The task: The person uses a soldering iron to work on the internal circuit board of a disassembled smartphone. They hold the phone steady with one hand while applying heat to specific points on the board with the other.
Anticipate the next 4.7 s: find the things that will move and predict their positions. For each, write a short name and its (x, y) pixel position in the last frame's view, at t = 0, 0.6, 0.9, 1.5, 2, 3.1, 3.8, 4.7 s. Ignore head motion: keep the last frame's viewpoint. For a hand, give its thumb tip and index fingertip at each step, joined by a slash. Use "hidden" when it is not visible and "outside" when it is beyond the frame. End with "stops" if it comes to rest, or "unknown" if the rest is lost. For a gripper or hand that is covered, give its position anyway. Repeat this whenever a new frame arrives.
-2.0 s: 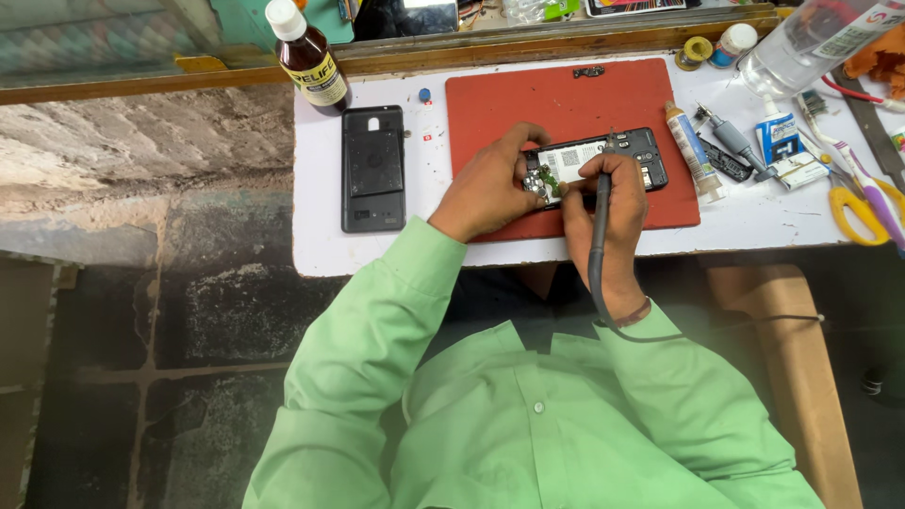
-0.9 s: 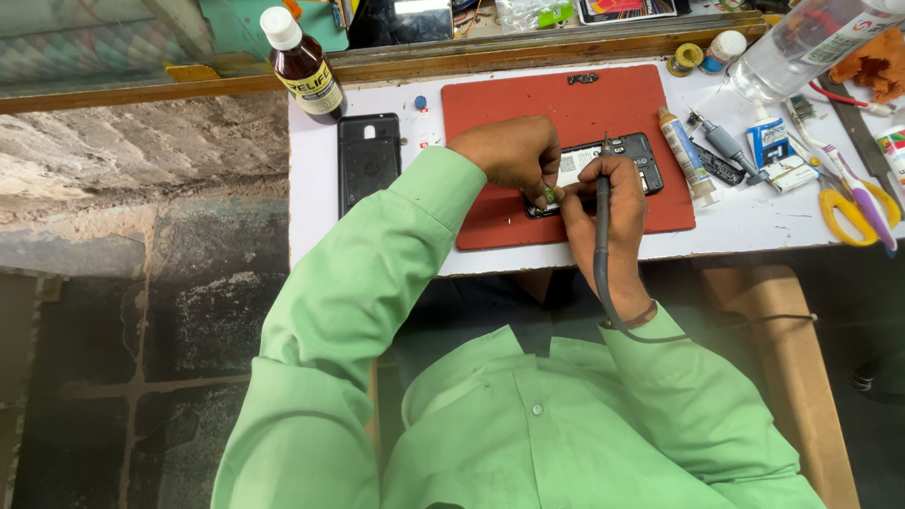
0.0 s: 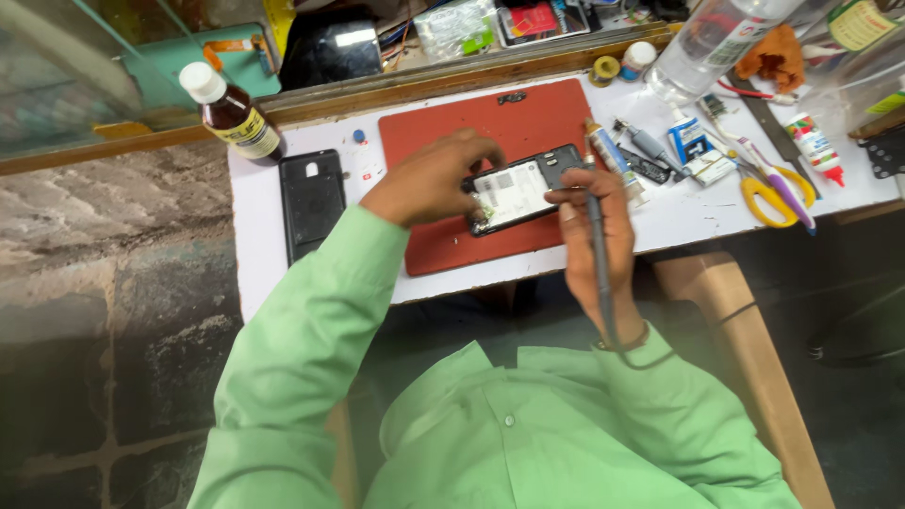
grey corded soldering iron: (597, 233) (530, 240) (494, 235) (437, 247) (418, 251) (441, 199) (449, 190) (446, 189)
metal tweezers: hidden hidden hidden hidden hidden (592, 148) (473, 175) (462, 173)
left hand: (481, 215)/(490, 170) (539, 286)/(523, 274) (518, 273)/(509, 263) (464, 263)/(454, 248) (450, 263)/(435, 248) (470, 218)/(453, 211) (471, 215)/(460, 204) (470, 208)/(461, 198)
right hand: (566, 210)/(571, 177) (513, 257)/(537, 199) (514, 258)/(516, 212) outside (814, 51)/(831, 33) (585, 166)/(571, 154) (472, 170)/(455, 139) (473, 166)/(464, 141)

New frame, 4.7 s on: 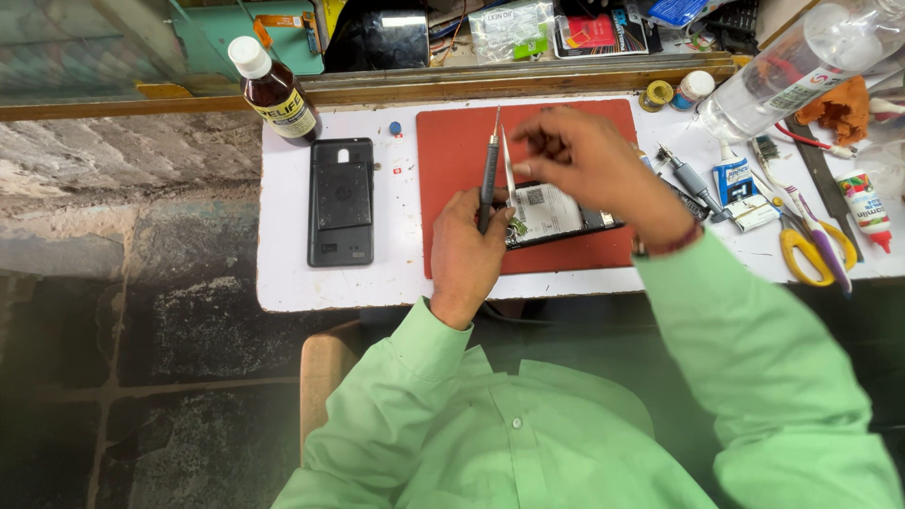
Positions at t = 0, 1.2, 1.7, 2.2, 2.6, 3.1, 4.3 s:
grey corded soldering iron: (488, 187) (664, 240) (620, 255) (587, 229) (563, 205) (560, 153) (572, 195)
opened black smartphone: (554, 212) (565, 206) (561, 207) (564, 205) (570, 203) (602, 197) (563, 200)
metal tweezers: (508, 173) (518, 172) (511, 171) (516, 170) (515, 167) (514, 159) (578, 149)
left hand: (510, 211)/(502, 199) (523, 218)/(501, 191) (520, 217)/(498, 206) (520, 215)/(506, 198) (519, 215)/(514, 201) (511, 225)/(511, 212) (507, 223)/(512, 217)
right hand: (520, 168)/(515, 140) (690, 306)/(680, 238) (607, 268)/(611, 227) (572, 244)/(574, 211) (534, 229)/(544, 212) (515, 184)/(540, 165) (546, 224)/(562, 218)

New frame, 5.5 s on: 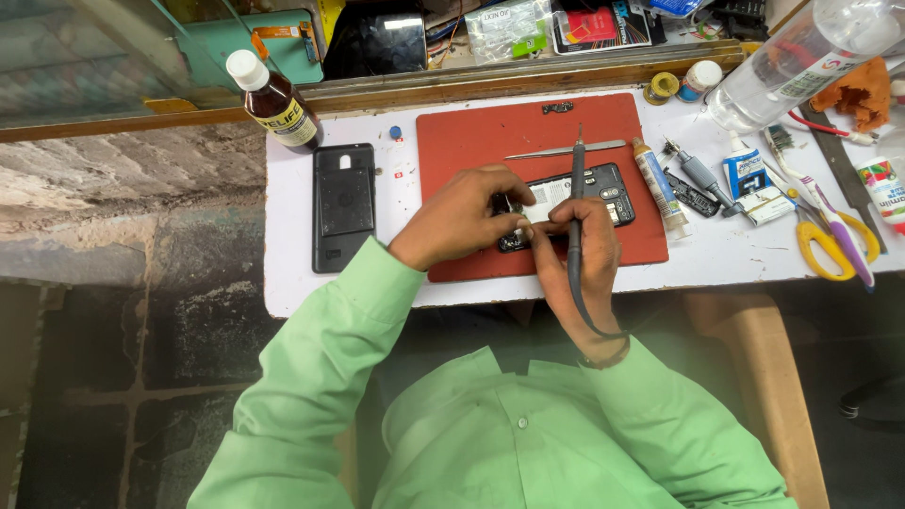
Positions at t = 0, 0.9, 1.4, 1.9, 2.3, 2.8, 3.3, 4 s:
grey corded soldering iron: (575, 205) (586, 209) (584, 213) (584, 212) (572, 209) (574, 204) (609, 221) (593, 263)
small green circuit board: (519, 226) (524, 226) (524, 229) (527, 232) (511, 209) (519, 211) (527, 226) (526, 232)
left hand: (521, 219)/(527, 198) (518, 219)/(524, 213) (515, 222)/(521, 220) (522, 227)/(523, 221) (506, 205)/(500, 203) (519, 209)/(505, 204) (528, 220)/(523, 214) (527, 227)/(523, 223)
right hand: (528, 226)/(557, 215) (545, 243)/(564, 231) (539, 241)/(562, 231) (540, 240)/(560, 233) (527, 237)/(552, 226) (528, 232)/(547, 220) (558, 252)/(582, 252) (594, 277)/(583, 236)

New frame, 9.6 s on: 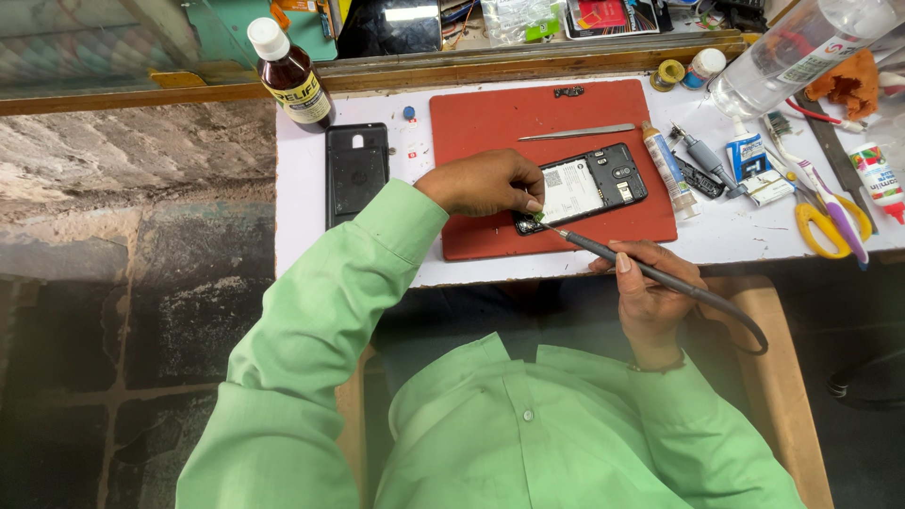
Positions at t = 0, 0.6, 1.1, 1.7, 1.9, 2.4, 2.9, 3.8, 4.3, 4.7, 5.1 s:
grey corded soldering iron: (609, 254) (613, 256) (609, 255) (609, 255) (615, 254) (621, 254) (636, 249) (603, 225) stops
left hand: (537, 209)/(533, 210) (537, 211)/(533, 210) (537, 211)/(533, 211) (537, 211)/(533, 211) (537, 212)/(533, 210) (539, 210)/(533, 209) (536, 208)/(532, 207) (519, 215)/(517, 177) (523, 221)/(526, 203) (525, 231)/(528, 213) (528, 221)/(529, 207)
right hand: (622, 255)/(617, 243) (625, 256)/(620, 244) (623, 257)/(617, 245) (623, 256)/(619, 244) (629, 255)/(623, 243) (635, 252)/(627, 243) (608, 223)/(610, 203) (549, 208)/(571, 194) (546, 210)/(569, 199) (548, 210)/(572, 202) (549, 209)/(576, 204)

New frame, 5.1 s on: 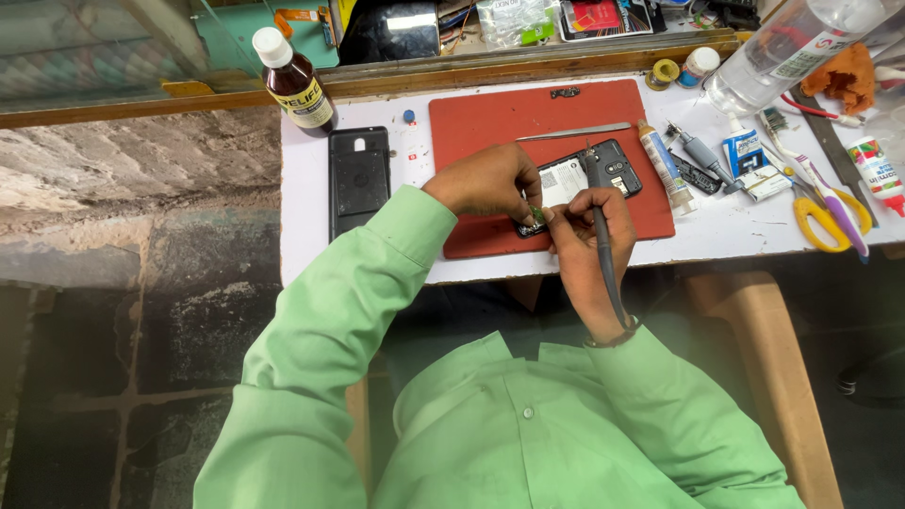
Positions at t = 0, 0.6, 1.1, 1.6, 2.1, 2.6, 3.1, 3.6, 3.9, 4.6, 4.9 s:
grey corded soldering iron: (600, 223) (630, 222) (620, 230) (604, 227) (605, 227) (606, 228) (604, 226) (595, 220) (592, 214) (598, 212) (608, 217)
small green circuit board: (537, 215) (560, 196) (554, 205) (538, 211) (542, 214) (542, 216) (542, 218) (544, 219) (544, 201) stops
left hand: (528, 222)/(529, 209) (536, 226)/(530, 224) (540, 216)/(534, 212) (535, 228)/(538, 205) (536, 224)/(532, 206) (536, 226)/(532, 211) (538, 224)/(532, 212) (537, 223)/(531, 212) (534, 205)/(537, 199) stops
right hand: (549, 211)/(575, 205) (578, 200)/(610, 201) (567, 205)/(598, 204) (554, 211)/(583, 209) (554, 212)/(584, 210) (555, 212)/(585, 210) (555, 214)/(582, 208) (553, 228)/(574, 223) (550, 229)/(569, 223) (556, 229)/(576, 221) (564, 230)/(584, 228)

